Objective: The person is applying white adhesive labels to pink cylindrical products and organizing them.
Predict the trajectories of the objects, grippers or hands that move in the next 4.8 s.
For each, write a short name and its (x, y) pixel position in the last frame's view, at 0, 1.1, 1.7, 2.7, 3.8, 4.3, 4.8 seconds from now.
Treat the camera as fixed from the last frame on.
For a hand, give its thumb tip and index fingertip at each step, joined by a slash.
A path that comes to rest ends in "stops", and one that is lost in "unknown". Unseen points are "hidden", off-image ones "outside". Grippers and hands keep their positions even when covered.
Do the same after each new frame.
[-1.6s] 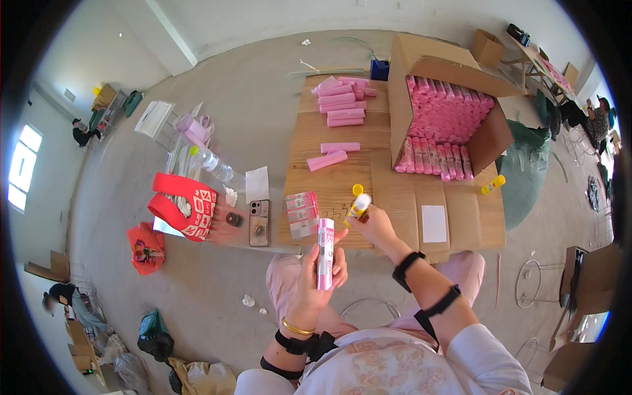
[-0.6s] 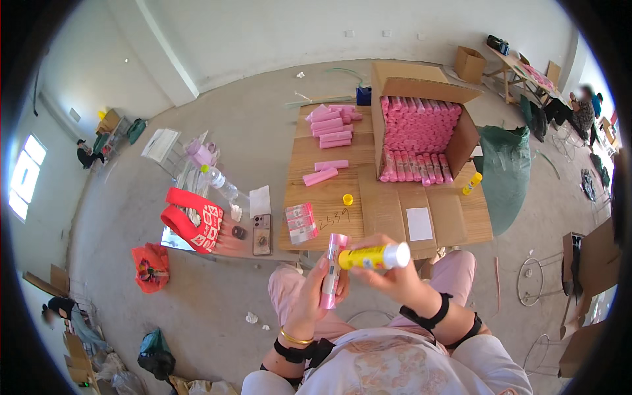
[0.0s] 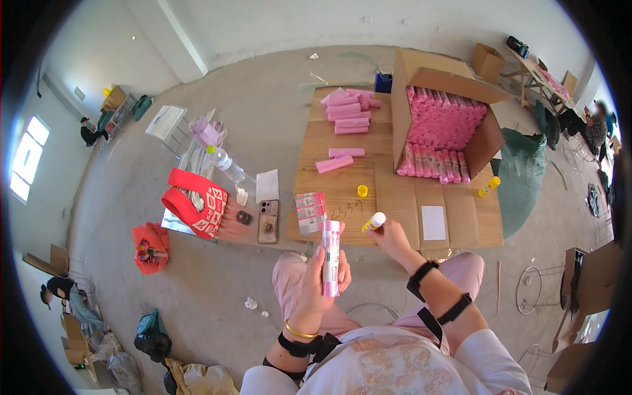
pink roll with printed label: (331, 258) (493, 229) (413, 238) hidden hidden hidden hidden
yellow and white glue stick: (373, 223) (353, 212) stops
pink roll: (335, 164) (335, 164) (335, 164) (330, 165) (438, 279) (462, 273) (459, 257)
left hand: (316, 245)/(340, 229) (346, 256)/(355, 239) (317, 220)/(330, 217) (323, 173)/(314, 172) (406, 260)/(401, 268) (432, 255)/(431, 260) (438, 242)/(435, 249)
right hand: (366, 230)/(371, 226) (479, 249)/(489, 227) (423, 240)/(421, 230) (421, 202)/(420, 200) (445, 257)/(442, 268) (464, 250)/(455, 262) (460, 250)/(453, 256)

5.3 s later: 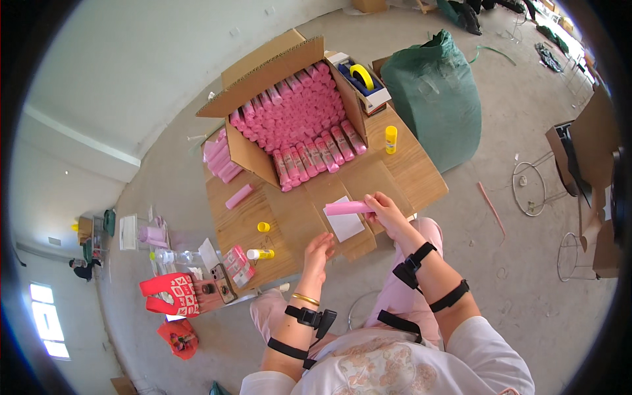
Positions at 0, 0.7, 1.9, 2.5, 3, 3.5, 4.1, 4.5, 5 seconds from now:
pink roll: (351, 207) (337, 209) (345, 202) (308, 258) (285, 296) (287, 317) (286, 334) (287, 339) (290, 342)
white-backed printed paper label: (345, 222) (345, 222) (334, 223) (305, 242) (277, 296) (273, 326) (279, 348) (282, 353) (285, 355)
left hand: (327, 240)/(327, 233) (348, 239)/(357, 249) (326, 229)/(323, 225) (309, 268)/(299, 248) (289, 299)/(276, 284) (276, 324)/(271, 311) (270, 335)/(269, 326) (270, 339)/(273, 334) (274, 342)/(276, 338)
right hand: (367, 195)/(366, 204) (351, 195)/(351, 205) (367, 194)/(365, 200) (338, 251)/(334, 248) (315, 288)/(310, 279) (302, 318)/(304, 305) (303, 334)/(302, 323) (303, 336)/(301, 327) (301, 333)/(303, 330)

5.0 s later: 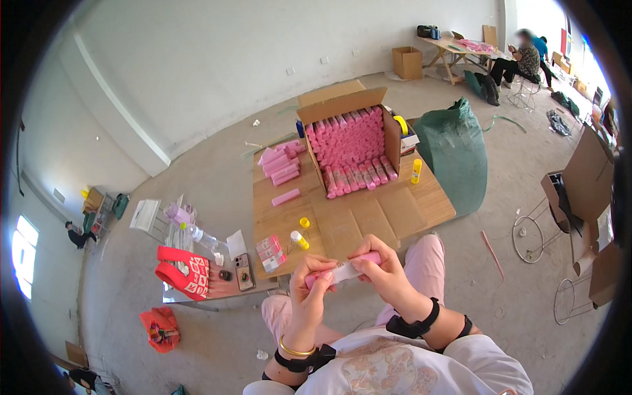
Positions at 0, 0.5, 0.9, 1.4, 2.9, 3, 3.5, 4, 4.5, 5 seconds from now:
pink roll: (343, 271) (341, 280) (341, 284) (339, 282) (329, 280) (330, 279) (311, 255) (308, 262) (280, 267) (271, 272)
white-backed printed paper label: (343, 272) (341, 280) (340, 283) (338, 282) (326, 279) (327, 279) (311, 255) (308, 262) (280, 267) (271, 272)
left hand: (328, 272)/(331, 267) (324, 284)/(329, 278) (321, 291)/(327, 284) (320, 287)/(323, 283) (309, 282)/(301, 269) (309, 281)/(300, 268) (308, 259)/(317, 247) (298, 259)/(320, 265) (270, 263)/(293, 258) (259, 268)/(282, 261)
right hand: (355, 261)/(356, 259) (361, 281)/(350, 276) (361, 290)/(350, 281) (359, 289)/(349, 279) (347, 286)/(343, 274) (347, 286)/(344, 274) (330, 273)/(335, 260) (304, 253)/(309, 234) (307, 249)/(310, 240) (286, 253)/(287, 245)

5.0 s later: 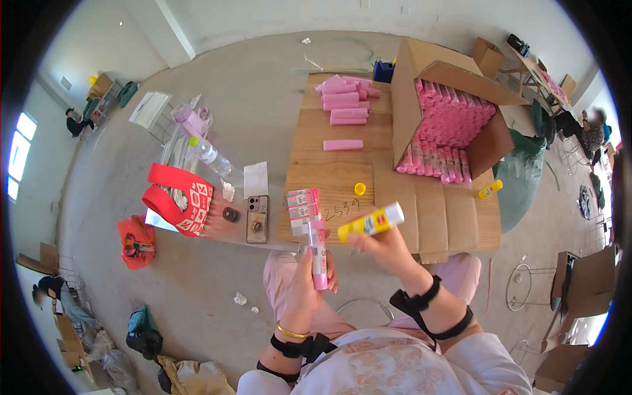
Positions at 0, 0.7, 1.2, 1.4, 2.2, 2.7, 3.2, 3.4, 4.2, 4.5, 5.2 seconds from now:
yellow and white glue stick: (370, 222) (416, 261) (394, 327) (432, 296) (428, 290) (428, 287) (439, 289) (427, 313) (456, 271) (470, 301) (476, 283)
pink roll: (318, 255) (344, 290) (343, 293) (343, 295) (390, 321) (389, 312) (373, 306) (372, 311) (378, 316) (379, 320) (373, 316)
white-backed printed paper label: (318, 255) (344, 290) (343, 293) (343, 295) (393, 324) (395, 316) (382, 307) (383, 305) (382, 316) (379, 320) (373, 316)
left hand: (305, 246)/(335, 241) (335, 285)/(360, 260) (331, 292)/(357, 263) (326, 294)/(356, 267) (386, 320)/(380, 296) (381, 314)/(378, 300) (375, 315)/(373, 298) (378, 315)/(377, 301) (375, 322)/(375, 298) (363, 313)/(377, 278) (367, 301)/(386, 276)
right hand: (349, 238)/(350, 224) (386, 284)/(393, 261) (371, 345)/(375, 328) (411, 321)/(406, 310) (401, 321)/(397, 307) (407, 312)/(408, 302) (425, 318)/(425, 298) (424, 336)/(432, 312) (450, 299)/(452, 278) (465, 327)/(464, 294) (459, 305)/(469, 277)

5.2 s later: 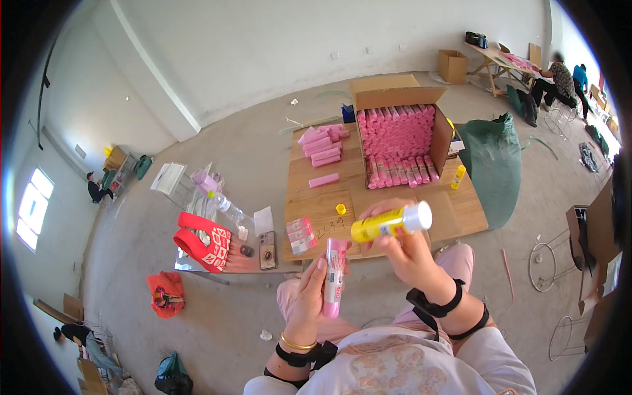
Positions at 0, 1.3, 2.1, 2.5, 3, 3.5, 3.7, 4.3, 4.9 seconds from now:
yellow and white glue stick: (391, 223) (382, 224) (432, 216) (428, 223) (417, 236) (433, 212) (437, 214) (389, 287) (396, 259)
pink roll: (334, 277) (344, 228) (355, 236) (361, 241) (367, 249) (369, 266) (360, 264) (337, 260) (356, 270)
white-backed printed paper label: (334, 277) hidden hidden (361, 241) (367, 249) (369, 266) (360, 264) (337, 260) (356, 270)
left hand: (320, 260)/(339, 247) (351, 245)/(356, 229) (412, 217)/(424, 206) (371, 223)/(387, 214) (349, 232)/(377, 233) (360, 245)/(382, 246) (347, 243)/(375, 249) (316, 245)/(347, 240) (335, 249)/(357, 240)
right hand: (374, 238)/(374, 216) (378, 235)/(372, 222) (416, 230)/(419, 217) (430, 232)/(428, 219) (392, 248)/(399, 222) (403, 226)/(413, 204) (411, 229)/(421, 206) (361, 298)/(370, 274) (371, 272)/(378, 246)

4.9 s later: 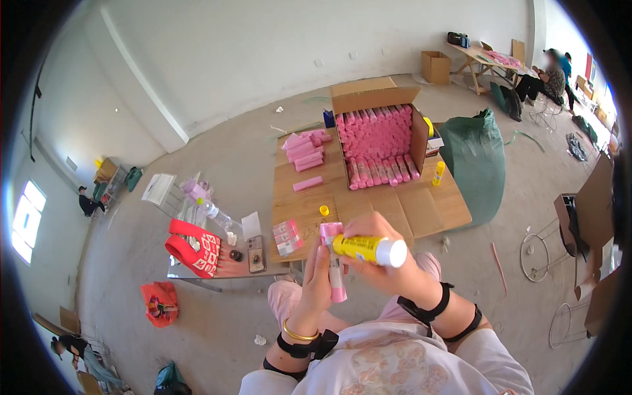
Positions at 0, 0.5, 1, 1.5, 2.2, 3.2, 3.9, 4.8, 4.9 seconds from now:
yellow and white glue stick: (368, 249) (349, 208) (334, 230) (324, 223) stops
pink roll: (334, 263) (309, 258) (291, 253) (311, 251) (324, 262) (412, 190) (387, 176) (381, 170) (381, 170)
white-backed printed paper label: (334, 263) (309, 258) (291, 253) (311, 251) (324, 262) (412, 190) (387, 176) (381, 170) (381, 170)
left hand: (312, 243)/(333, 234) (293, 246)/(321, 243) (276, 245)/(301, 237) (296, 245)/(320, 248) (308, 248)/(337, 251) (298, 243)/(307, 239) (286, 249)/(284, 247) (293, 246)/(286, 244) (290, 244)/(282, 239)
right hand: (346, 262)/(349, 236) (339, 220)/(345, 211) (333, 239)/(335, 228) (312, 237)/(312, 215) (326, 229)/(325, 209) (402, 193)/(401, 186) (383, 187)/(388, 183) (381, 245)/(380, 244) (380, 245)/(379, 245)

